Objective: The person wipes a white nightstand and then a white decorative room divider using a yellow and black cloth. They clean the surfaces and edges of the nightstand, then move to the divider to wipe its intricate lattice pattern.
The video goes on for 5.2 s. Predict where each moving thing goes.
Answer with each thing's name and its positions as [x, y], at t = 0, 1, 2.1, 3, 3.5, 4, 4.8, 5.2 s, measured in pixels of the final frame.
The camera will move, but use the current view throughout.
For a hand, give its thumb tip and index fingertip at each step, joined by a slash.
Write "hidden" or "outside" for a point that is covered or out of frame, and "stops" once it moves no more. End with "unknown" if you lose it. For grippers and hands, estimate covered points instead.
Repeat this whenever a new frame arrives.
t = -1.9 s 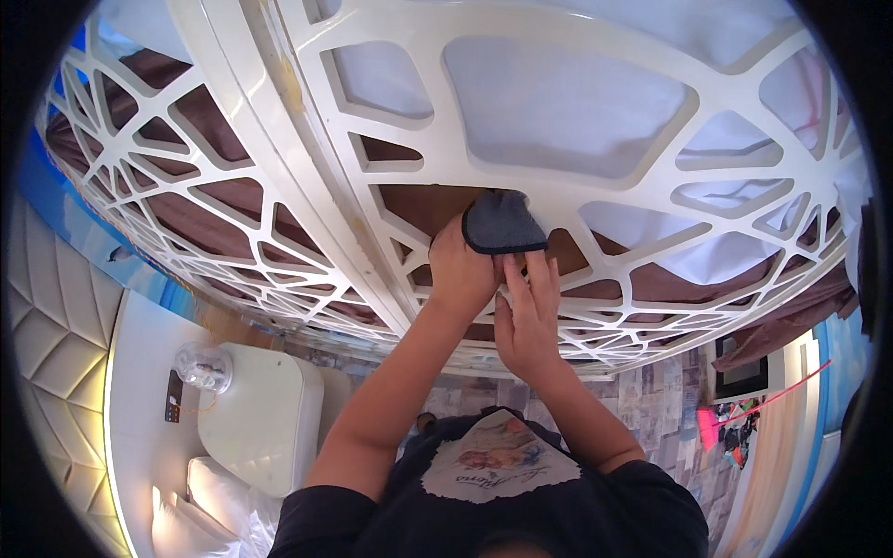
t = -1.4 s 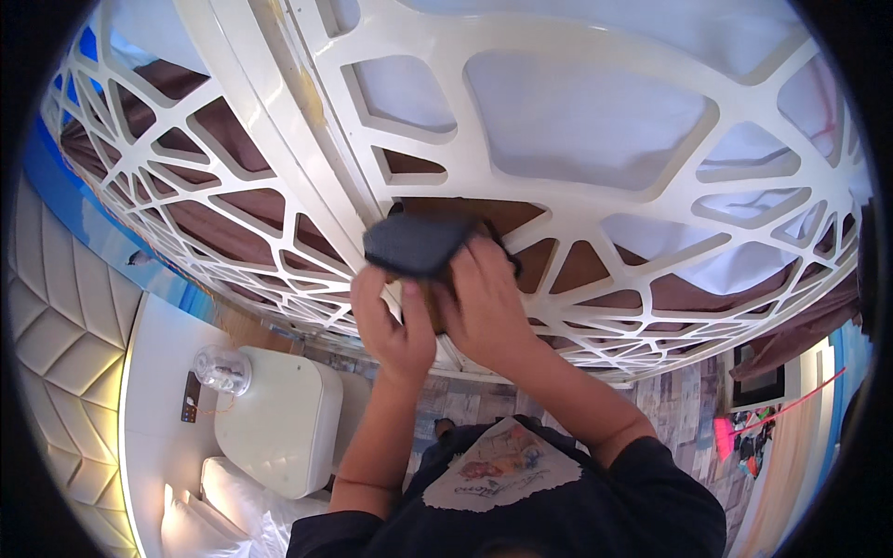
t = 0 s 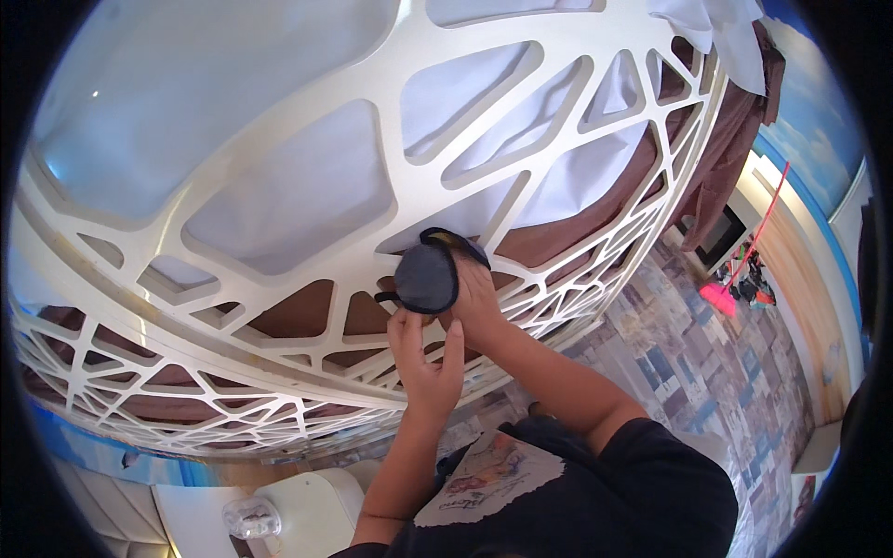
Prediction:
yellow and dark grey cloth: [433, 272] [477, 280] [483, 316] [524, 302] [545, 286] [555, 279] [595, 246] [619, 243]
left hand: [450, 326]/[427, 300] [489, 326]/[470, 299] [485, 357]/[478, 335] [517, 309]/[487, 284] [515, 315]/[490, 287] [569, 297]/[567, 262] [587, 266]/[572, 239] [614, 238]/[591, 226]
right hand: [429, 302]/[428, 264] [453, 307]/[453, 277] [475, 333]/[486, 310] [529, 311]/[530, 294] [542, 293]/[544, 278] [537, 287]/[533, 279] [577, 254]/[582, 246] [603, 246]/[601, 236]

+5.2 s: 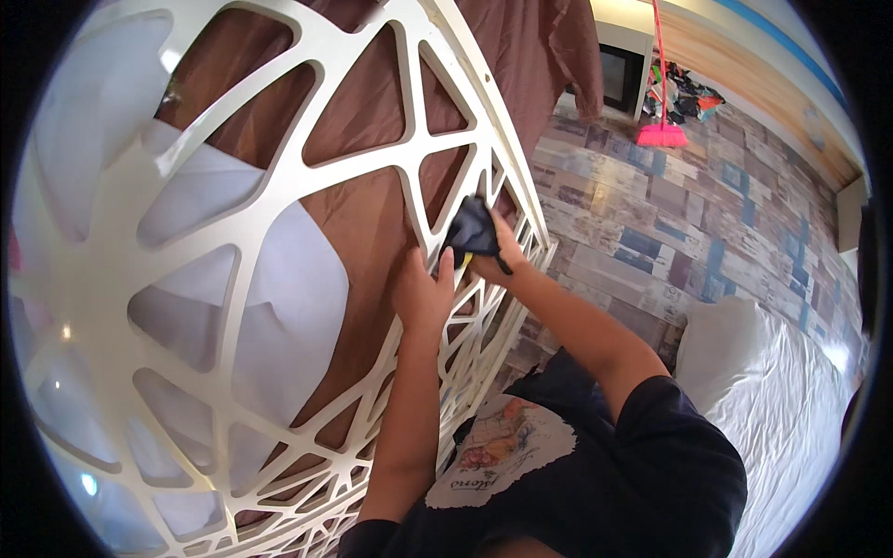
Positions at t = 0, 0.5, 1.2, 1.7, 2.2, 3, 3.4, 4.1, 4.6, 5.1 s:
yellow and dark grey cloth: [473, 232] [466, 256] [455, 190] [480, 217] [486, 207] [506, 193] [500, 197] [473, 79] [450, 54] [515, 149]
left hand: [447, 255]/[421, 252] [441, 265]/[421, 263] [433, 258]/[423, 263] [433, 262]/[422, 259] [432, 262]/[420, 257] [480, 257]/[467, 231] [494, 209]/[451, 177] [446, 138]/[454, 147] [452, 146]/[465, 159] [459, 142]/[465, 156]
right hand: [455, 251]/[446, 242] [465, 275]/[457, 253] [450, 207]/[448, 184] [468, 249]/[471, 222] [480, 226]/[476, 203] [495, 227]/[496, 208] [495, 215]/[492, 200] [449, 86]/[449, 80] [433, 63]/[424, 55] [498, 146]/[495, 139]

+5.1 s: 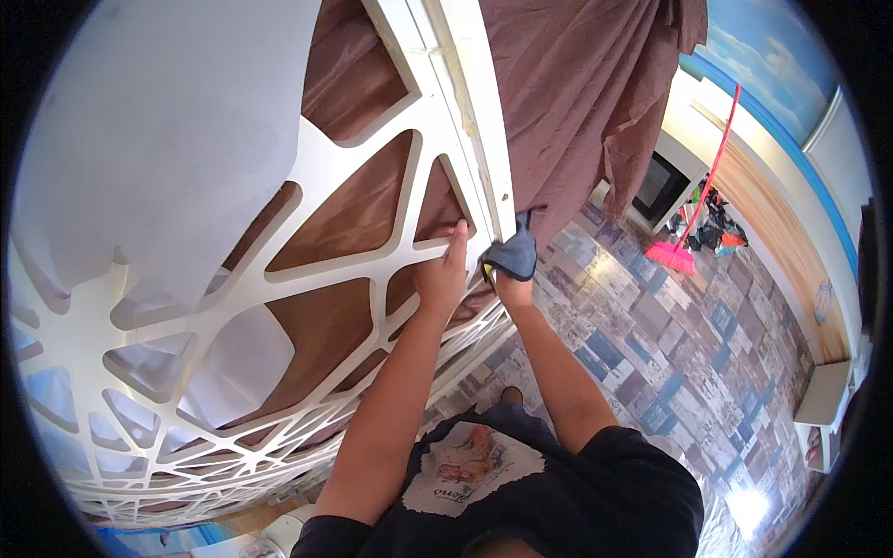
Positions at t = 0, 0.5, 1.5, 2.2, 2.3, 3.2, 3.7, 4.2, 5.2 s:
yellow and dark grey cloth: [511, 255] [455, 183] [475, 248] [484, 295] [485, 309] [380, 377] [356, 432] [328, 408] [321, 420]
left hand: [459, 227]/[461, 238] [477, 278]/[458, 247] [471, 309]/[461, 269] [446, 355]/[421, 323] [443, 362]/[420, 327] [378, 404]/[370, 394] [355, 434]/[356, 428] [344, 400]/[333, 398] [341, 410]/[332, 411]
right hand: [496, 244]/[496, 237] [446, 203]/[442, 176] [482, 277]/[483, 248] [468, 299]/[465, 287] [462, 315]/[458, 302] [381, 386]/[371, 377] [372, 450]/[368, 443] [324, 411]/[297, 399] [346, 397]/[299, 390]

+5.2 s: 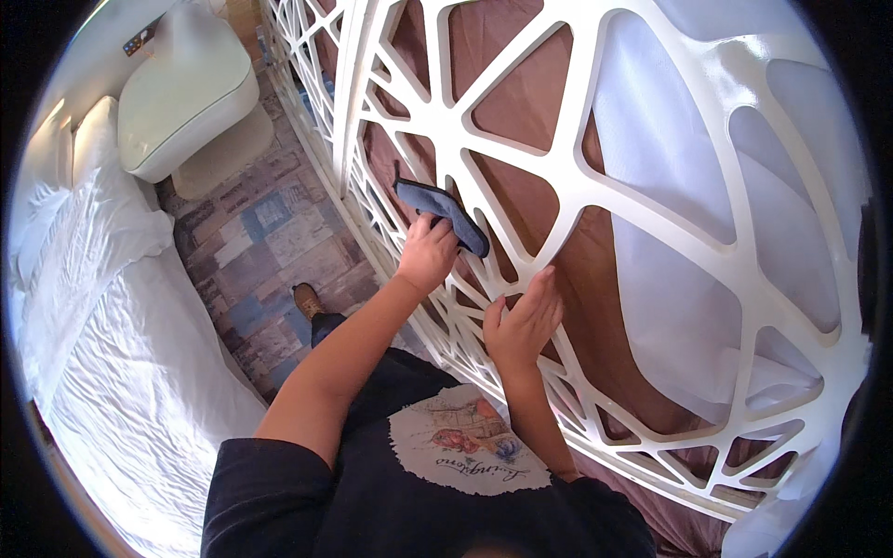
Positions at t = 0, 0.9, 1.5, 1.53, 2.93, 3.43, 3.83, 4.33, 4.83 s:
yellow and dark grey cloth: [442, 212] [426, 164] [417, 165] [415, 165] [442, 110] [480, 105] [462, 106] [488, 25] [401, 66]
left hand: [454, 247]/[456, 235] [454, 178]/[446, 187] [432, 187]/[432, 171] [430, 187]/[432, 170] [482, 141]/[481, 152] [504, 127]/[496, 134] [445, 118]/[452, 122] [511, 74]/[514, 29] [459, 90]/[459, 58]
right hand: [503, 300]/[545, 269] [455, 224]/[494, 177] [449, 225]/[481, 173] [449, 225]/[481, 173] [462, 215]/[510, 182] [489, 142]/[538, 117] [460, 148]/[503, 118] [466, 133]/[487, 105] [443, 141]/[447, 111]

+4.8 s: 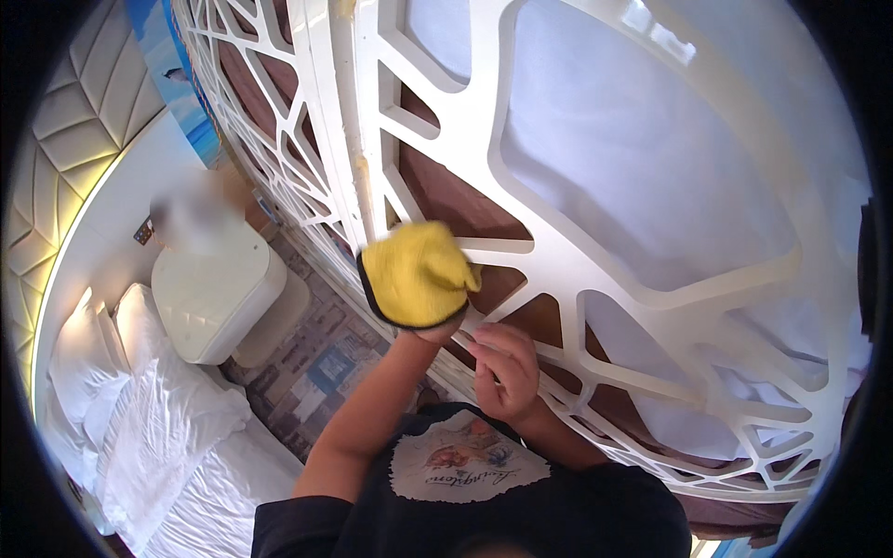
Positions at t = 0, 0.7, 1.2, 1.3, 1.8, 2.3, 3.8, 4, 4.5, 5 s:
yellow and dark grey cloth: [416, 275] [436, 291] [404, 301] [417, 282] [417, 317] [406, 294] [402, 315] [416, 324] [413, 375] [403, 305]
left hand: [472, 276]/[461, 249] [491, 314]/[490, 280] [434, 327]/[437, 303] [439, 311]/[441, 287] [451, 347]/[449, 322] [438, 308]/[435, 293] [428, 328]/[429, 328] [411, 316]/[419, 315] [396, 327]/[402, 321] [394, 305]/[393, 292]
right hand: [478, 362]/[474, 343] [419, 322]/[447, 264] [405, 374]/[409, 342] [402, 362]/[404, 330] [432, 354]/[430, 333] [425, 349]/[419, 334] [431, 334]/[424, 317] [412, 341]/[417, 320] [431, 382]/[425, 374] [395, 304]/[404, 295]

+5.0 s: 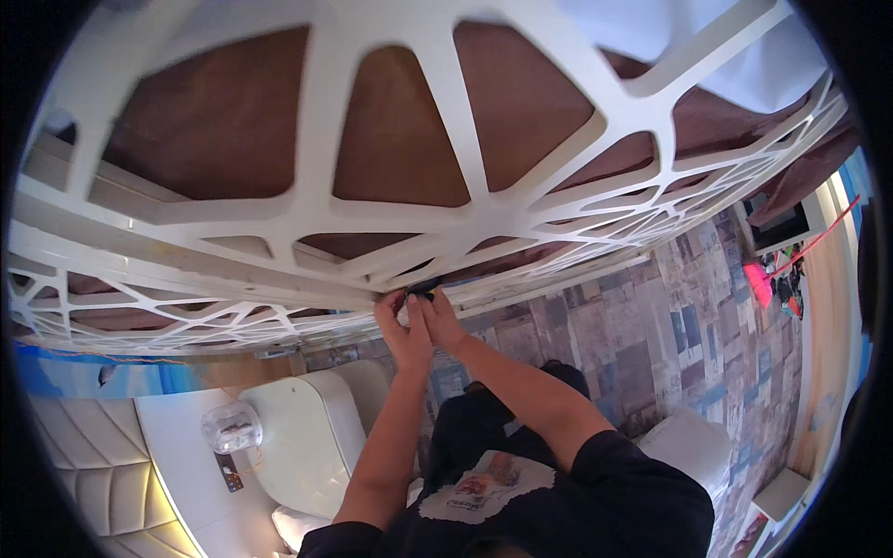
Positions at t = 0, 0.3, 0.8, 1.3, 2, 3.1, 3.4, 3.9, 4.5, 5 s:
yellow and dark grey cloth: [423, 290] [421, 290] [427, 279] [506, 268] [574, 238] [438, 258] [452, 262] [550, 232] [587, 222] [625, 203]
left hand: [414, 300]/[401, 292] [425, 302]/[403, 288] [445, 301]/[416, 281] [490, 288]/[480, 266] [513, 276]/[499, 271] [438, 307]/[414, 278] [459, 292]/[420, 281] [528, 287]/[515, 266] [587, 243]/[584, 220] [567, 228]/[568, 232]
right hand: [416, 297]/[415, 282] [413, 296]/[406, 280] [420, 304]/[414, 283] [509, 280]/[511, 270] [579, 246]/[576, 227] [416, 267]/[408, 256] [450, 242]/[437, 241] [586, 234]/[570, 220] [571, 233]/[586, 212] [630, 213]/[636, 201]

